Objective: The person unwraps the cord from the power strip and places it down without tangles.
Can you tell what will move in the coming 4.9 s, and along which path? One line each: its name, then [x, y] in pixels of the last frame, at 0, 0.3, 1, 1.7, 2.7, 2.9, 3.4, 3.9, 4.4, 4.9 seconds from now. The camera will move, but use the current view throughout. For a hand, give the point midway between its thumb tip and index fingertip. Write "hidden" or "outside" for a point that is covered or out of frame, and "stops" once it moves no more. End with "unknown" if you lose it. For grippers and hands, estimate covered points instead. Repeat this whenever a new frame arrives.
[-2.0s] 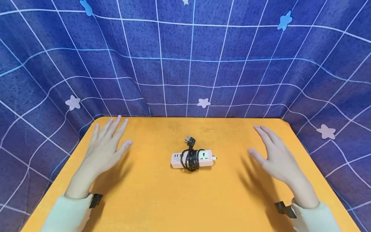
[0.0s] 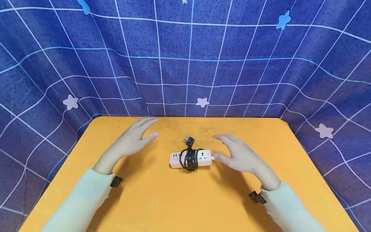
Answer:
white power strip: [191, 159] [191, 159] [191, 159] [190, 158] [192, 159] [192, 160] [196, 158] [201, 157] [203, 157] [205, 156]
black power cord: [190, 158] [190, 158] [190, 158] [190, 157] [192, 158] [192, 159] [196, 158] [202, 157] [204, 156] [205, 156]
left hand: [154, 126] [158, 126] [161, 128] [163, 128] [167, 130] [172, 132] [175, 136] [181, 140] [188, 145] [190, 150]
right hand: [210, 145] [205, 149] [200, 156] [198, 158] [202, 163] [203, 163] [203, 159] [209, 158] stops

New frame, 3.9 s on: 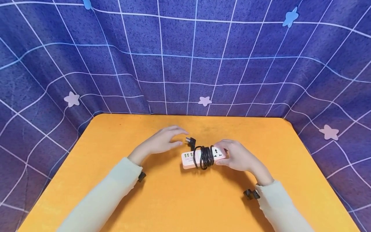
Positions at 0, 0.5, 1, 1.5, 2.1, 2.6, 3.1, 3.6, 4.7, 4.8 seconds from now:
white power strip: [203, 157] [205, 157] [207, 156] [209, 154] [213, 147] [217, 141] [220, 137] [225, 132] stops
black power cord: [204, 157] [206, 156] [207, 156] [209, 155] [210, 149] [212, 142] [214, 137] [213, 132] [208, 129] [205, 124]
left hand: [182, 139] [190, 144] [191, 149] [188, 151] [185, 153] [181, 152] [181, 150] [179, 151] [166, 134] [165, 132]
right hand: [211, 158] [212, 155] [214, 156] [215, 153] [220, 148] [223, 144] [227, 140] [232, 136] stops

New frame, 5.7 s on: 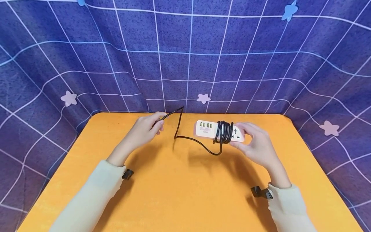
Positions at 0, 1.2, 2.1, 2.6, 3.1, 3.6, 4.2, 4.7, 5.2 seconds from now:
black power cord: [208, 147] [208, 152] [204, 158] [202, 158] [201, 159] [201, 159] [200, 158] [196, 143] [195, 126]
left hand: [162, 119] [161, 128] [151, 137] [153, 137] [175, 141] [189, 161] [188, 159] [182, 146] [178, 129]

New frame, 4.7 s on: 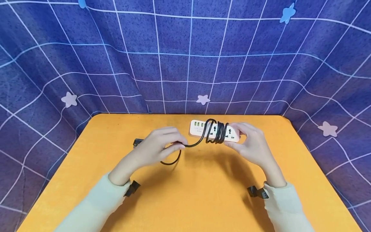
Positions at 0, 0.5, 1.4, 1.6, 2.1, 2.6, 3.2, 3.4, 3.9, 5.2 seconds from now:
black power cord: [196, 144] [194, 127] [197, 129] [197, 129] [196, 128] [196, 139] [192, 147] [191, 148] [188, 148] [182, 145]
left hand: [181, 147] [178, 129] [178, 116] [179, 115] [178, 115] [177, 120] [175, 126] [174, 127] [170, 131] [159, 145]

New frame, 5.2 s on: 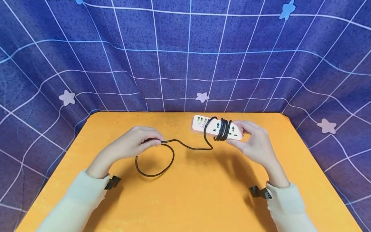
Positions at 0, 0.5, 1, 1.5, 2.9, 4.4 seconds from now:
white power strip: [217, 128] [215, 128] [214, 128] [215, 127] [209, 125] [208, 131]
black power cord: [181, 143] [180, 141] [180, 139] [180, 138] [184, 143] [187, 121]
left hand: [158, 143] [153, 141] [154, 139] [166, 137] [194, 139] [183, 124]
right hand: [226, 133] [224, 132] [224, 132] [224, 132] [218, 130] [216, 135]

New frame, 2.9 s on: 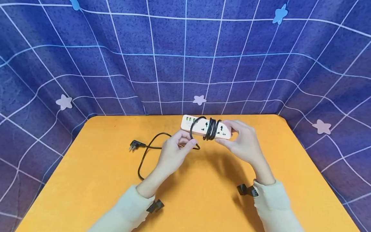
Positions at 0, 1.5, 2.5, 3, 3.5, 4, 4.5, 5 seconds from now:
white power strip: [206, 127] [205, 133] [203, 137] [201, 137] [202, 138] [203, 134] [206, 130] [209, 127]
black power cord: [181, 146] [184, 123] [186, 114] [185, 113] [185, 115] [183, 116] [177, 123] [183, 133]
left hand: [191, 141] [180, 126] [177, 115] [175, 113] [174, 116] [172, 116] [171, 123] [171, 130]
right hand: [215, 132] [213, 137] [212, 140] [210, 140] [211, 140] [213, 138] [215, 135] [217, 133]

